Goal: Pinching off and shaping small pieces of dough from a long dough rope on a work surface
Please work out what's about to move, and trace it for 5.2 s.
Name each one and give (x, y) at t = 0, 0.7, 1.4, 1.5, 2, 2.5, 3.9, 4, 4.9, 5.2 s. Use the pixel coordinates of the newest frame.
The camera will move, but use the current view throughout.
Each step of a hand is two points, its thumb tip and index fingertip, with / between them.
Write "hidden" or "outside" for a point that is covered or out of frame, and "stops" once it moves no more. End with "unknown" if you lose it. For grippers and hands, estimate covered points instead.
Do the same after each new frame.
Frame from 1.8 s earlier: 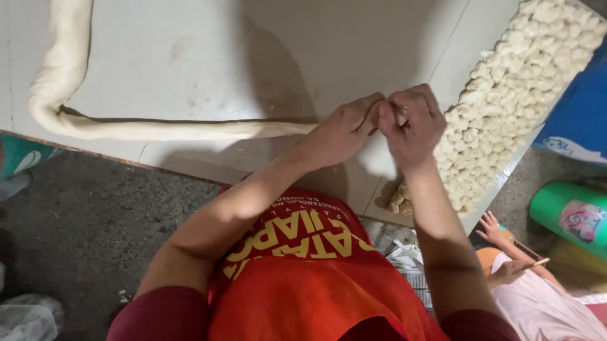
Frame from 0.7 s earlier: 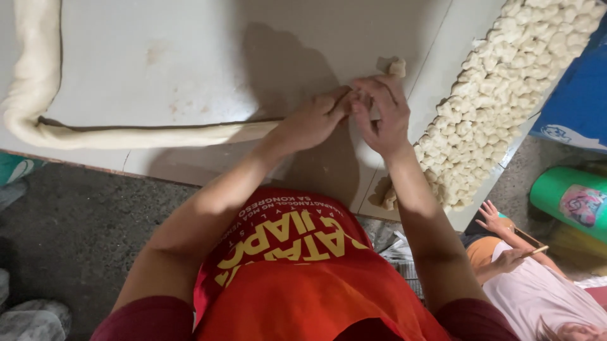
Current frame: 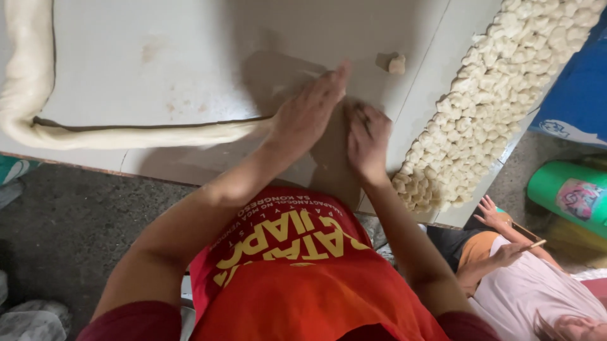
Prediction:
long dough rope: (100, 138) (98, 139) (98, 138) (101, 136) (96, 139) (95, 141) (90, 138) (98, 137) (87, 141) (90, 139)
small dough piece: hidden (365, 118) (384, 104) (386, 103) (399, 94) stops
small dough piece: hidden hidden hidden hidden (347, 121) (365, 87) (391, 106) stops
small dough piece: hidden hidden hidden hidden hidden hidden hidden hidden (336, 116) (343, 97)
left hand: (332, 96)/(349, 68) (341, 105)/(349, 117) (317, 112)/(331, 72) (318, 114)/(319, 67) (341, 117)/(324, 136) (339, 144)/(343, 145) (292, 116)/(330, 81) (309, 116)/(299, 83) (311, 131)/(317, 119) (304, 113)/(300, 82)
right hand: (350, 121)/(347, 108) (342, 103)/(346, 101) (364, 120)/(357, 110) (390, 110)/(392, 116) (332, 118)/(336, 106) (345, 77)/(361, 88) (350, 130)/(347, 118) (380, 122)/(382, 121) (316, 102)/(321, 109) (323, 91)/(332, 83)

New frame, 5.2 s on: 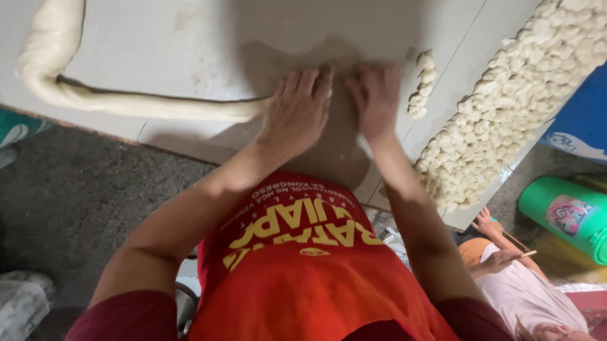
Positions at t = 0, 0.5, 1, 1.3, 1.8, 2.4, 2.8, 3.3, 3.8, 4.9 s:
long dough rope: (114, 103) (112, 104) (104, 104) (107, 106) (100, 106) (96, 107) (97, 106) (88, 105) (86, 107) (78, 110)
small dough piece: (372, 87) (389, 52) (381, 52) stops
small dough piece: hidden hidden (335, 99) (342, 94) (354, 86) (369, 76) stops
small dough piece: hidden hidden hidden hidden hidden (322, 102) (346, 96) (370, 90) stops
left hand: (330, 99)/(330, 67) (315, 91)/(307, 83) (317, 107)/(314, 100) (319, 107)/(326, 85) (300, 93)/(295, 87) (297, 106)/(303, 91) (285, 100)/(296, 65) (297, 109)/(294, 108) (286, 107)/(293, 98) (283, 119)/(281, 140)
right hand: (350, 79)/(361, 71) (398, 53)/(392, 32) (318, 86)/(325, 90) (335, 75)/(346, 68) (324, 97)/(344, 67) (306, 84)/(310, 96) (314, 101)/(309, 84) (289, 109)/(291, 80) (305, 72)/(312, 71) (291, 70)/(311, 83)

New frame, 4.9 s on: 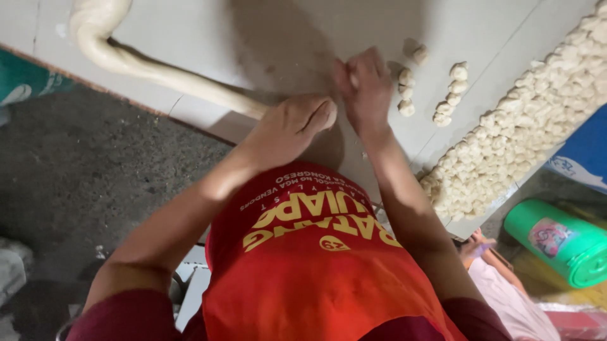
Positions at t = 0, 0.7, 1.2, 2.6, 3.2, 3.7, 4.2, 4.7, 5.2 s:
long dough rope: (142, 69) (147, 66) (136, 60) (150, 43) (141, 51) (155, 62) (155, 62) (80, 5) outside
small dough piece: (419, 55) (419, 55) (428, 43) (465, 67) hidden hidden hidden hidden hidden
left hand: (326, 107)/(318, 128) (306, 80)/(312, 57) (299, 82)/(310, 64) (307, 75)/(317, 51) (301, 91)/(316, 63) (288, 137)/(292, 104) (235, 121)/(222, 50) (181, 53)/(161, 32) (238, 41)/(236, 14)
right hand: (336, 60)/(353, 75) (385, 99)/(428, 77) (417, 48)/(434, 46) (447, 76)/(487, 71) (544, 52)/(540, 61) outside (420, 86)/(440, 57) (248, 56)/(257, 38) (284, 57)/(339, 9)

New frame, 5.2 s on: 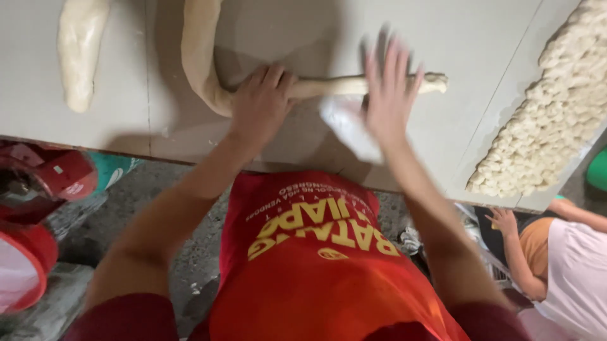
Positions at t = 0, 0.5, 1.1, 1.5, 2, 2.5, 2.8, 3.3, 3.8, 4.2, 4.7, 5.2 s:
long dough rope: (220, 99) (200, 120) (224, 140) (200, 120) (217, 136) (220, 135) (226, 139) (227, 133) (236, 136) (239, 134) (224, 132) (226, 133)
small dough piece: hidden hidden hidden hidden hidden hidden hidden hidden hidden (419, 170) (425, 142) (431, 115)
left hand: (292, 99)/(289, 81) (270, 151)/(250, 113) (285, 160)/(273, 152) (256, 154)/(235, 111) (394, 119)/(397, 103) (395, 122)/(389, 123) (392, 106)/(392, 70) (399, 155)/(416, 130) (417, 166)/(416, 177) (415, 160)/(418, 172) (381, 138)/(392, 106) (387, 142)/(382, 146)
right hand: (332, 100)/(369, 47) (368, 137)/(399, 104) (387, 126)/(423, 94) (473, 116)/(474, 90) (420, 118)/(426, 98) (420, 120)/(426, 120) (427, 96)/(439, 68) (410, 155)/(418, 136) (400, 176)/(408, 150) (405, 159)/(405, 161) (390, 136)/(398, 117) (387, 150)/(397, 122)

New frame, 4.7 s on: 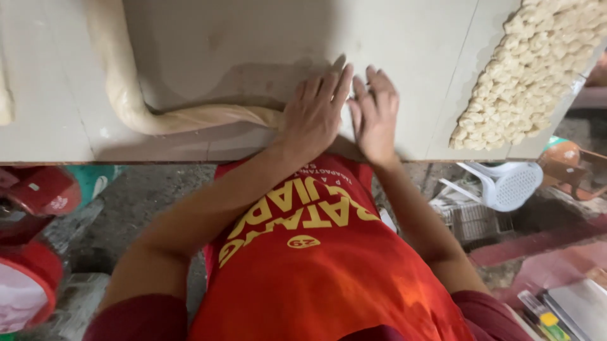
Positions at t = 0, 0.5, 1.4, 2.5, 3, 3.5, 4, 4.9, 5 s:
long dough rope: (147, 123) (146, 123) (148, 123) (145, 122) (140, 124) (136, 127) (145, 124) (128, 118) (127, 114)
small dough piece: (388, 101) (393, 70) (393, 70) (393, 70) (393, 70) (393, 70) (393, 70) (417, 60) (448, 49)
small dough piece: hidden hidden hidden hidden (351, 128) (357, 83) hidden hidden hidden
left hand: (343, 104)/(347, 66) (345, 108)/(343, 113) (317, 107)/(313, 93) (335, 114)/(332, 68) (327, 122)/(337, 139) (321, 143)/(330, 141) (305, 109)/(316, 63) (302, 103)/(297, 93) (301, 102)/(299, 96)
right hand: (351, 100)/(357, 78) (349, 117)/(356, 83) (330, 79)/(337, 60) (337, 104)/(338, 95) (331, 124)/(335, 117) (334, 72)/(352, 80) (390, 106)/(388, 110) (406, 64)/(422, 61) (444, 48)/(446, 54)

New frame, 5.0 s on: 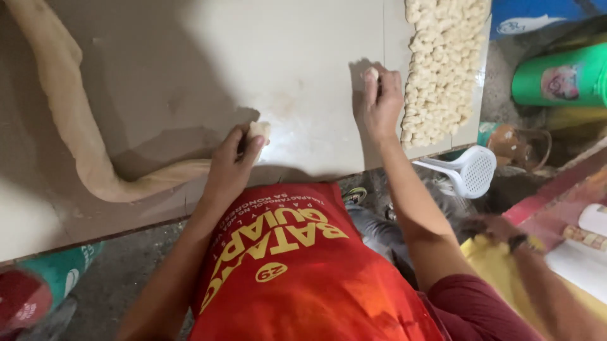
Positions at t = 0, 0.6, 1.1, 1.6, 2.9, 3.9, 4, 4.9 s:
long dough rope: (106, 186) (115, 193) (117, 193) (112, 189) (110, 188) (104, 181) (103, 183) (98, 173)
small dough piece: (371, 74) (346, 90) (346, 90) (346, 90) (346, 90) (346, 90) (346, 90) (375, 52)
small dough piece: hidden (310, 150) (320, 120) hidden (358, 112) (359, 114) (358, 115) hidden
left hand: (263, 140)/(260, 137) (293, 151)/(302, 155) (309, 163)/(311, 175) (275, 143)/(272, 121) (258, 131)/(254, 115) (211, 140)/(195, 109) (204, 141)/(188, 113) (198, 146)/(190, 123)
right hand: (367, 74)/(371, 78) (293, 153)/(294, 138) (299, 116)/(312, 116) (368, 123)/(362, 127) (282, 138)/(284, 125) (343, 113)/(356, 106) (341, 108)/(360, 98) (379, 56)/(376, 61)

